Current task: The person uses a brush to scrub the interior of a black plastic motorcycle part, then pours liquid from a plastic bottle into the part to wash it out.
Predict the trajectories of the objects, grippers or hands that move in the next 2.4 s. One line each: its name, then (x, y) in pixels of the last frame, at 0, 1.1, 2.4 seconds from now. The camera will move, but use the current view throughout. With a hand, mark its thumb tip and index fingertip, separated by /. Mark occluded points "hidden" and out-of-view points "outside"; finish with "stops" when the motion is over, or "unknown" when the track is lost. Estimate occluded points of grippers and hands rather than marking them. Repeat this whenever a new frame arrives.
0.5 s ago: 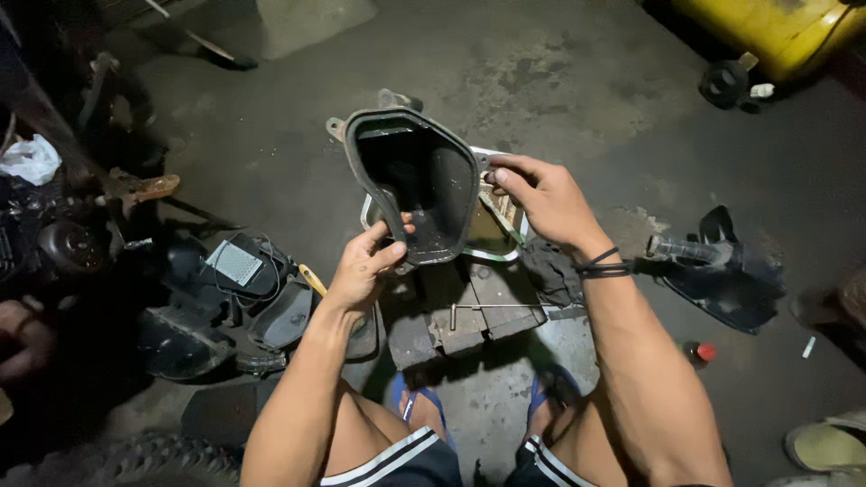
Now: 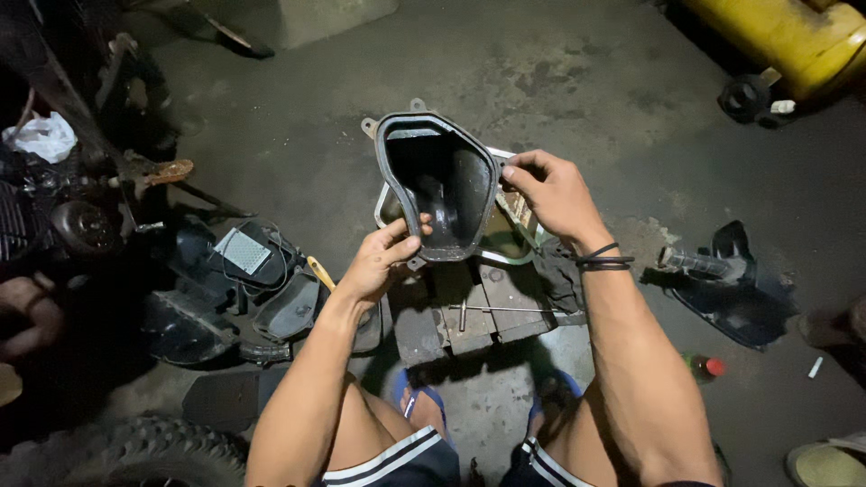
black plastic motorcycle airbox housing: (436, 184) (439, 189) (421, 213)
left hand: (419, 238)/(423, 216) (425, 247)/(431, 220) (390, 256)/(386, 249)
right hand: (507, 171)/(509, 164) (516, 172)/(518, 165) (496, 215)/(492, 198)

